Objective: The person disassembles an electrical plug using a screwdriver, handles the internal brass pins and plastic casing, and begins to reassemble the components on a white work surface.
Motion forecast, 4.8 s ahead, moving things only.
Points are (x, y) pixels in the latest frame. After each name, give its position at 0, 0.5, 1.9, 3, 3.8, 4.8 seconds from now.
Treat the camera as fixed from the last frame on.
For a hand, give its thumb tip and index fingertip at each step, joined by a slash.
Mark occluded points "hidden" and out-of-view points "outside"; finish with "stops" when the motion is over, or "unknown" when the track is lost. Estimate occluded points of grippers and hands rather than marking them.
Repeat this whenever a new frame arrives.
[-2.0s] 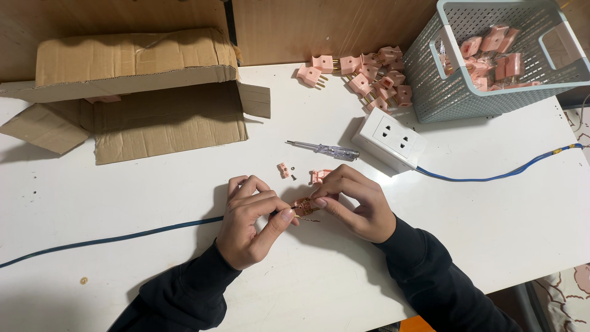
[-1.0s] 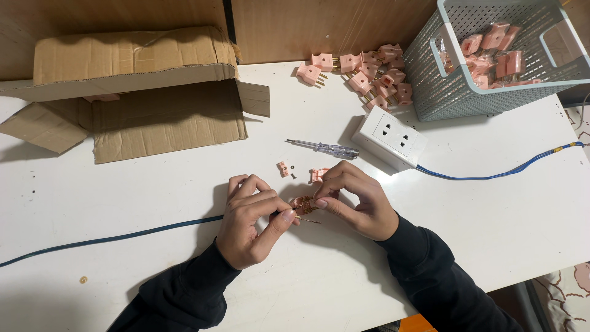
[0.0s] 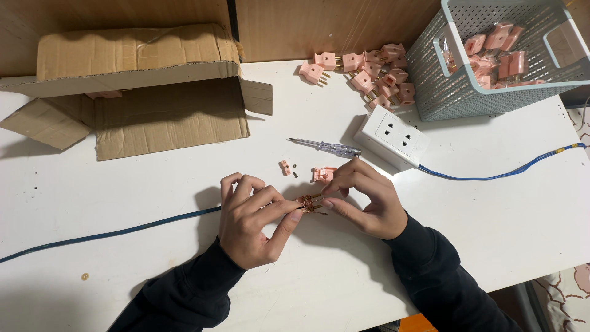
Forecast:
left hand: (299, 211)/(301, 209) (299, 213)/(300, 212) (299, 213)/(300, 212) (299, 212)/(301, 211) (301, 214)/(301, 216) (299, 212)/(282, 218)
right hand: (324, 200)/(327, 192) (324, 200)/(328, 195) (326, 198)/(324, 195) (326, 199)/(327, 197) (325, 203)/(320, 201) (311, 198)/(310, 193)

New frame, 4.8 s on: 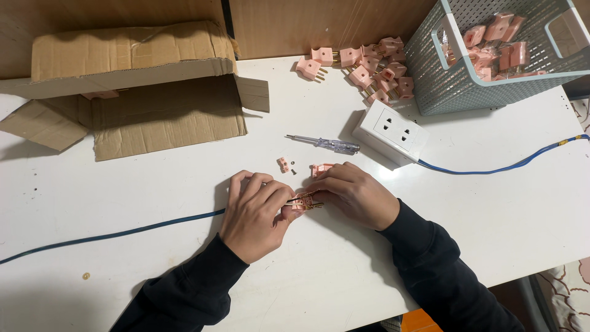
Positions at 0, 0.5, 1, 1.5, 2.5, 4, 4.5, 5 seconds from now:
dark blue cable: (120, 233) (115, 234) (114, 233) (114, 233) (107, 234) stops
brass plug pin: (309, 194) (305, 195) (300, 197) (298, 196) (316, 183) (314, 189) (314, 192) (321, 193)
left hand: (298, 209)/(281, 215) (298, 204)/(281, 214) (285, 200)/(273, 220) (285, 197)/(270, 218) (287, 194)/(281, 209) (292, 197)/(286, 208) stops
right hand: (310, 195)/(309, 189) (309, 196)/(302, 190) (309, 196)/(304, 194) (307, 195)/(300, 192) (318, 183)/(316, 179) (312, 189)/(311, 185) (316, 192)/(313, 188) (318, 198)/(317, 190)

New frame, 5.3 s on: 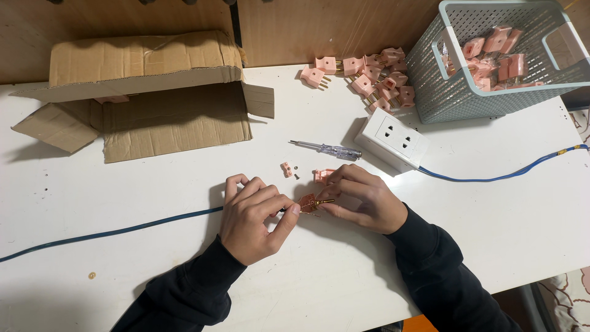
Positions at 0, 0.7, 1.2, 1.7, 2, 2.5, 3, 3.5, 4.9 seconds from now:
dark blue cable: (120, 231) (121, 235) (126, 235) (129, 234) stops
clear-handled tester screwdriver: (327, 149) (327, 149) (327, 149) (327, 149) (327, 149) (327, 149) (327, 149) (327, 149) (344, 182)
brass plug pin: (322, 202) (311, 202) (312, 196) stops
left hand: (297, 206)/(290, 216) (303, 207)/(299, 211) (308, 214)/(304, 190) (299, 210)/(304, 198) (300, 210)/(306, 198) (298, 209)/(304, 197) (298, 209)/(302, 204) (297, 210)/(303, 203) (301, 210)/(298, 205)
right hand: (321, 207)/(320, 197) (313, 206)/(311, 198) (316, 197)/(315, 192) (320, 195)/(316, 193) (320, 196)/(318, 194) (319, 196)/(317, 197) (319, 197)/(318, 197) (322, 197)/(319, 197) (340, 189)/(358, 172)

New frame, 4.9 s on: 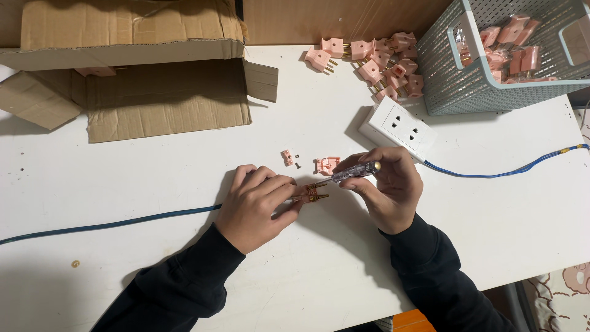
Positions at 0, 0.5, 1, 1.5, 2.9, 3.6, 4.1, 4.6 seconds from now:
clear-handled tester screwdriver: (348, 174) (344, 175) (334, 180) (322, 181) (328, 183) stops
right hand: (344, 181)/(364, 164) (343, 182)/(357, 162) (340, 187)/(337, 157) (321, 183)/(321, 168) (342, 182)/(327, 167) (327, 183)/(332, 163) (336, 181)/(325, 167) (332, 180)/(334, 166)

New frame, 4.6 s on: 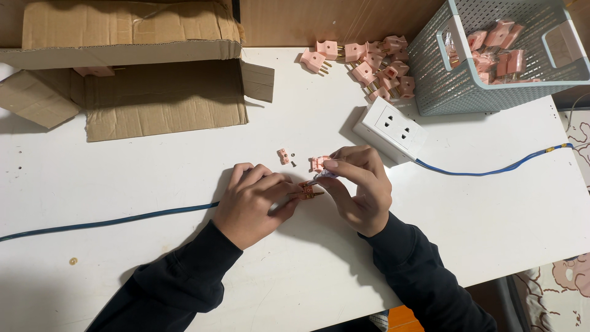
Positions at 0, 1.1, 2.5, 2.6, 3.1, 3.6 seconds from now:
clear-handled tester screwdriver: (323, 176) (322, 177) (325, 173) (328, 181) (339, 139) (326, 140)
right hand: (326, 176)/(328, 163) (330, 176)/(318, 162) (317, 179)/(327, 160) (327, 185)/(335, 169) (343, 151)/(349, 132) (321, 195)/(321, 186)

